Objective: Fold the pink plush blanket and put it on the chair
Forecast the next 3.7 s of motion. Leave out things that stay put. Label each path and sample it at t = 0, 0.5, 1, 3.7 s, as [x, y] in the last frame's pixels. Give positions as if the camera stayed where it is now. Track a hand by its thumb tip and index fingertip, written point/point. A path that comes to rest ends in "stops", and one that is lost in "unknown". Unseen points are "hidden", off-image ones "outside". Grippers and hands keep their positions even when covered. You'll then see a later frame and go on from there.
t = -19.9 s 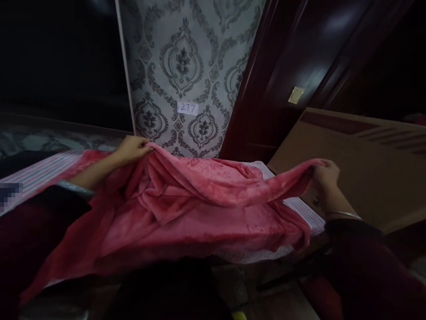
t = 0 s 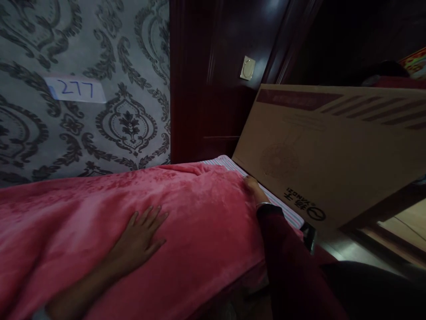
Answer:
pink plush blanket: [126, 240] [141, 232] [144, 232] [133, 257]
left hand: [162, 241]/[167, 216] [141, 188]/[137, 194] [136, 184]/[133, 186] unknown

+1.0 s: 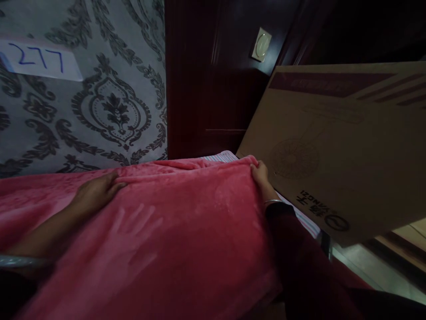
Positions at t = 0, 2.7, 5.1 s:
pink plush blanket: [133, 240] [117, 273] hidden
right hand: [251, 165]/[250, 165] [102, 246]/[107, 230] unknown

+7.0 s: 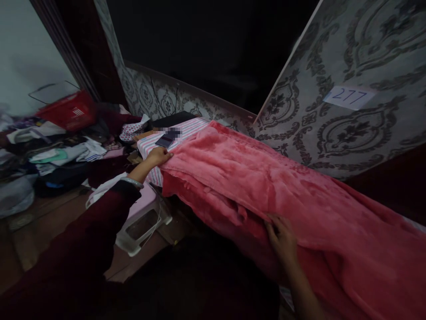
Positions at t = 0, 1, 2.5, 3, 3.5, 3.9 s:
pink plush blanket: [286, 204] [301, 211] [306, 215] [296, 211] [278, 189] [239, 182]
left hand: [175, 155]/[167, 157] [167, 138]/[165, 136] [165, 121]/[166, 113] [166, 148]/[159, 147] [164, 156]/[158, 156] [162, 159]/[159, 160]
right hand: [267, 221]/[263, 215] [268, 221]/[266, 210] [278, 234]/[268, 222] [277, 245]/[265, 235] [261, 206]/[254, 204] [219, 141]/[215, 139]

